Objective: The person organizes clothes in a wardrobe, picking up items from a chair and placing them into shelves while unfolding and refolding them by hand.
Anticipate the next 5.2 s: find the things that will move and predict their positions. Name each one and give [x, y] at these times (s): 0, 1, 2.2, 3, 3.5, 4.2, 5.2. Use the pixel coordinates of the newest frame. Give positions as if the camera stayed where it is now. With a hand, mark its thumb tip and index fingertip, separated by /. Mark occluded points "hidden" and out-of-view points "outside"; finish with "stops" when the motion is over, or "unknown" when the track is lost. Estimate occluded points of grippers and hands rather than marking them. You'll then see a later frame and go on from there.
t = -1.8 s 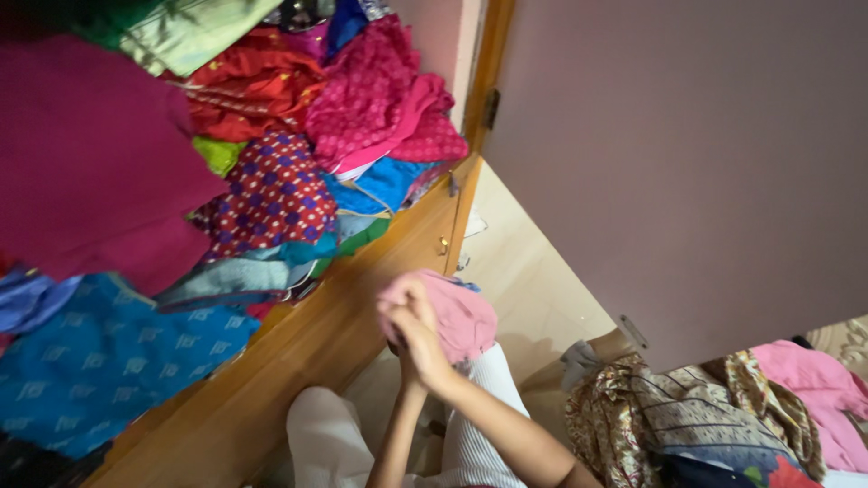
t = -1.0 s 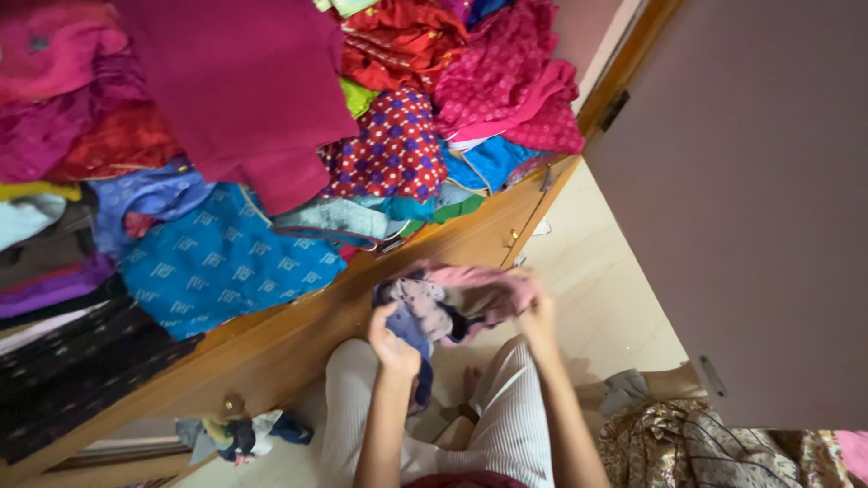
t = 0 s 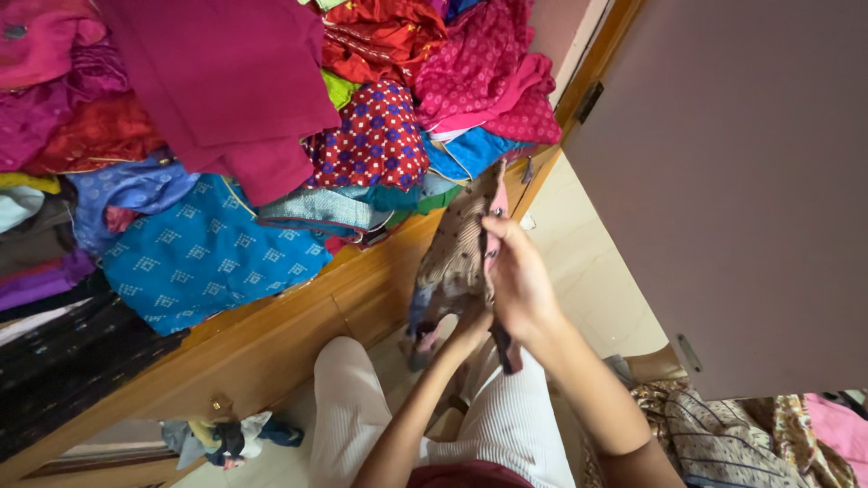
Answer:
navy and pink polka-dot blouse: [464, 264] [475, 251] [412, 323] [423, 301] [458, 323] [421, 301] [451, 309]
left hand: [497, 305]/[496, 301] [499, 315]/[455, 285] [381, 314]/[404, 304] [405, 323]/[403, 317] [455, 333]/[444, 323] [411, 278]/[427, 275] [376, 283]/[404, 275]
right hand: [490, 220]/[475, 218] [507, 201]/[494, 190] [413, 366]/[434, 325] [475, 256]/[468, 261] [450, 280]/[453, 287] [432, 318]/[435, 328] [518, 257]/[498, 252]

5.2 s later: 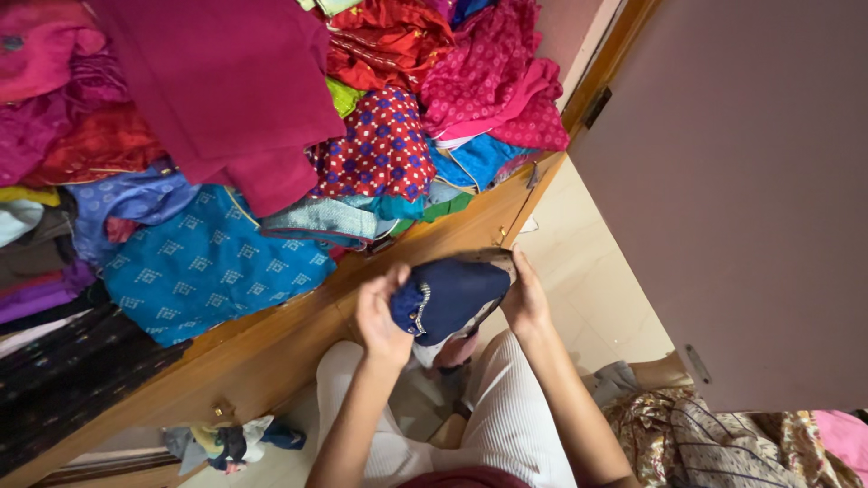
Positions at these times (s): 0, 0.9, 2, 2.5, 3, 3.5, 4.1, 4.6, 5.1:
navy and pink polka-dot blouse: [452, 301] [459, 298] [422, 292] [444, 254] [511, 232] [436, 324] [412, 301] [404, 316] [463, 309]
left hand: [375, 277]/[403, 268] [417, 311]/[419, 305] [324, 315]/[330, 316] [442, 329]/[404, 295] [407, 305]/[412, 302] [409, 336]/[435, 302] [327, 321]/[410, 277] [401, 318]/[397, 295] [409, 317]/[401, 270]
right hand: [517, 247]/[497, 242] [525, 254]/[515, 243] [537, 297]/[481, 239] [544, 247]/[494, 168] [647, 91]/[649, 97] [460, 267]/[458, 258] [452, 270]/[443, 244] [450, 258]/[447, 262] [465, 251]/[455, 254]

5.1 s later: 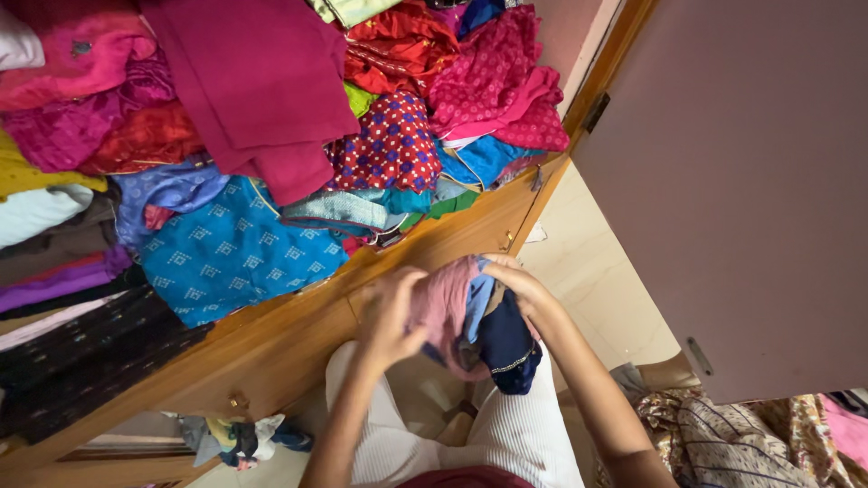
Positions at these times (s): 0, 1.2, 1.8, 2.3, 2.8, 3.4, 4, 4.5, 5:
navy and pink polka-dot blouse: [475, 320] [436, 334] [426, 341] [444, 318] [462, 336] [425, 339] [479, 332] [474, 323] [477, 331]
left hand: [423, 325]/[416, 278] [389, 300]/[406, 278] [391, 305]/[410, 286] [382, 302]/[394, 295] [447, 321]/[452, 328] [412, 310]/[422, 303] [413, 314]/[438, 291] [417, 317]/[405, 286] [437, 337]/[429, 315]
right hand: [479, 264]/[470, 267] [465, 309]/[471, 280] [448, 313]/[455, 291] [483, 279]/[480, 275] [456, 300]/[456, 305] [430, 375]/[430, 379] [512, 267]/[501, 272] [509, 269]/[496, 279] [508, 258]/[491, 263]

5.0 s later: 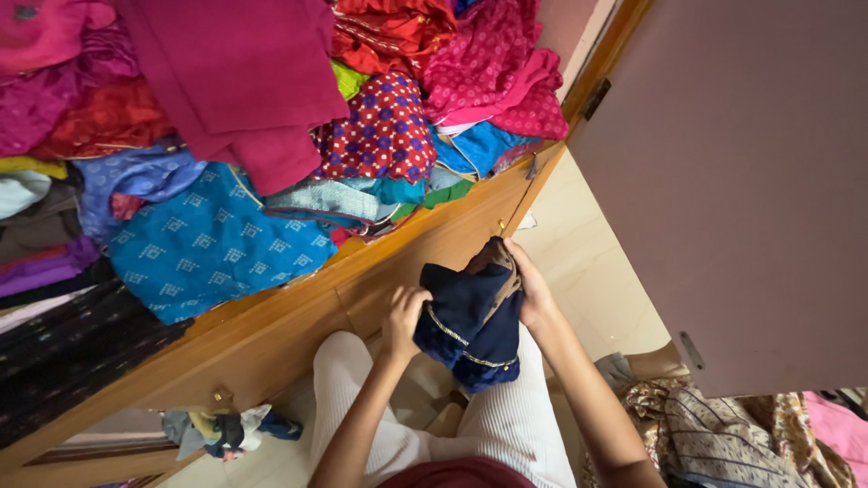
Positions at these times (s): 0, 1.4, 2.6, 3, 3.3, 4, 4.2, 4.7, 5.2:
navy and pink polka-dot blouse: [473, 314] [444, 320] [427, 322] [461, 309] [525, 258] [506, 259] [513, 265] [456, 289] [420, 308]
left hand: [433, 319]/[425, 297] [418, 294]/[432, 293] [358, 291]/[366, 284] [306, 313]/[319, 301] [400, 324]/[410, 322] [377, 222]/[419, 214] [423, 219]/[424, 218] [429, 262]/[430, 256] [417, 273]/[415, 272]
right hand: [507, 240]/[490, 245] [455, 321]/[453, 294] [452, 306]/[458, 301] [580, 192]/[582, 192] [641, 124]/[637, 129] [584, 180]/[589, 174] [565, 195]/[556, 190] [497, 289]/[503, 248] [433, 336]/[447, 303]

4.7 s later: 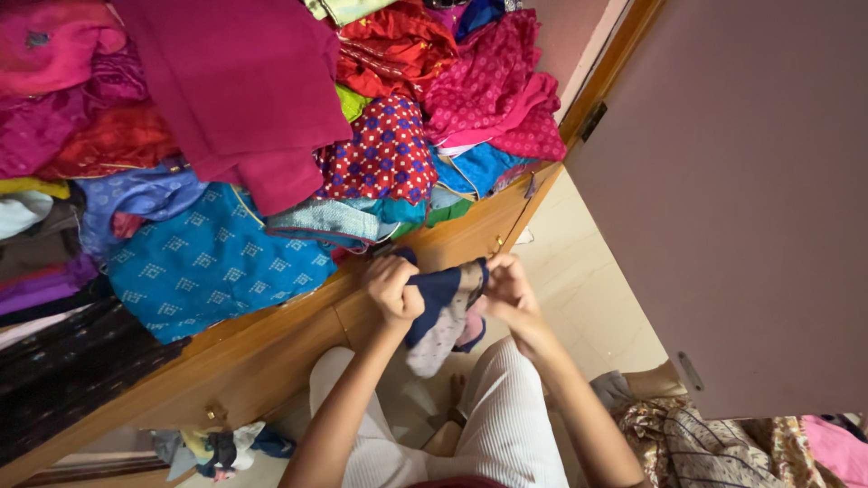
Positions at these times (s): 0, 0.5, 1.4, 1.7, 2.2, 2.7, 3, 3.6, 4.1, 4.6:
navy and pink polka-dot blouse: [441, 306] [404, 325] [393, 337] [386, 339] [429, 351] [423, 323] [422, 271] [434, 232] [437, 297] [456, 323]
left hand: [414, 279]/[415, 273] [401, 290]/[399, 289] [380, 290]/[379, 291] [372, 280]/[376, 273] [439, 301]/[439, 286] [414, 241]/[426, 234] [402, 142]/[416, 149] [368, 67]/[381, 67] [379, 287]/[389, 283] [484, 324]/[478, 326]
right hand: [481, 307]/[488, 266] [417, 353]/[432, 320] [419, 327]/[427, 320] [425, 326]/[431, 318] [438, 300]/[443, 289] [464, 258]/[479, 240] [462, 310]/[467, 313] [427, 310]/[432, 292] [514, 286]/[506, 277] [466, 312]/[463, 290]

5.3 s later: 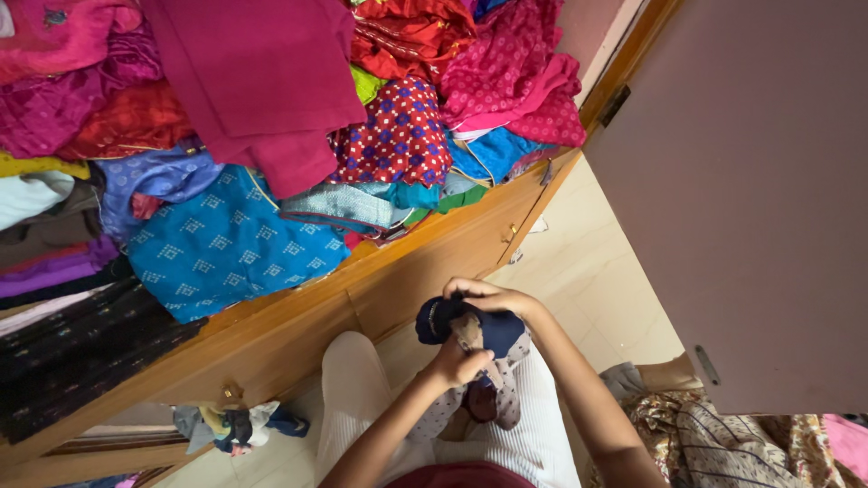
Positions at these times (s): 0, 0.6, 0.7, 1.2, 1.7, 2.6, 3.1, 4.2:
navy and pink polka-dot blouse: [477, 346] [479, 291] [482, 291] [469, 308] [420, 352] [438, 326] [439, 355] [467, 338]
left hand: [487, 354]/[492, 332] [434, 316]/[439, 305] [429, 310]/[434, 310] [406, 306]/[408, 295] [437, 320]/[434, 321] [367, 252]/[376, 265] [452, 296]/[443, 290] [446, 312]/[452, 312]
right hand: [465, 303]/[448, 301] [558, 232]/[568, 244] [564, 233]/[574, 246] [539, 240]/[554, 249] [444, 333]/[445, 307] [517, 269]/[530, 286] [440, 321]/[438, 310] [525, 268]/[487, 259]

